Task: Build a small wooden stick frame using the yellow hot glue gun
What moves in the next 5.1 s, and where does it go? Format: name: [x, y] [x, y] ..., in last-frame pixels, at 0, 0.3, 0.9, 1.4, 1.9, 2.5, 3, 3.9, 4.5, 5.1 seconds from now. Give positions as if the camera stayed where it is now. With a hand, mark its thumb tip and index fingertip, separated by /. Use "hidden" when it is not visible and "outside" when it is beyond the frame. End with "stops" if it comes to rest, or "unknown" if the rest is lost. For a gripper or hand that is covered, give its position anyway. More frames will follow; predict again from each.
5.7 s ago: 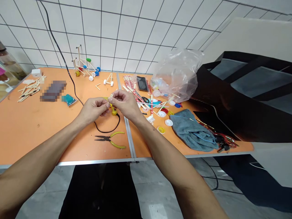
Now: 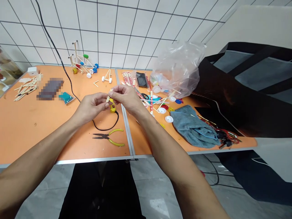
small wooden stick assembly: [108, 98] [110, 100] [109, 101] [108, 101] [109, 101] [109, 100] [106, 100] [88, 84] [90, 84] [92, 86]
yellow hot glue gun: [112, 104] [112, 104] [112, 104] [112, 104] [112, 104] [112, 104] [112, 104] [107, 100] [107, 97] [111, 83]
left hand: [115, 104]/[113, 100] [113, 105]/[115, 104] [108, 106]/[114, 104] [108, 105]/[113, 105] [106, 105]/[113, 103] [114, 103]/[110, 103] [112, 103]/[108, 103] [91, 89]/[90, 89] [92, 89]/[92, 88] [95, 91]/[94, 91]
right hand: [100, 92]/[110, 95] [101, 94]/[111, 96] [102, 97]/[111, 98] [100, 97]/[111, 98] [101, 97]/[110, 97] [99, 97]/[109, 98] [96, 98]/[107, 99] [114, 102]/[114, 100] [113, 100]/[115, 95] [108, 90]/[116, 90]

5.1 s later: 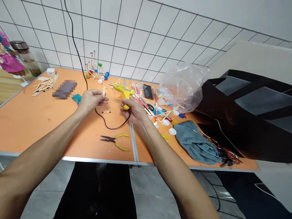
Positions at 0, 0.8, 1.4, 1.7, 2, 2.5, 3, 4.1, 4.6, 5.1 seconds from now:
right hand: [118, 97]/[125, 98] [119, 95]/[117, 97] [116, 100]/[113, 100] [115, 101]/[112, 100] [115, 101]/[113, 99] [116, 101]/[114, 101] [116, 101]/[114, 102] [116, 101]/[114, 100] stops

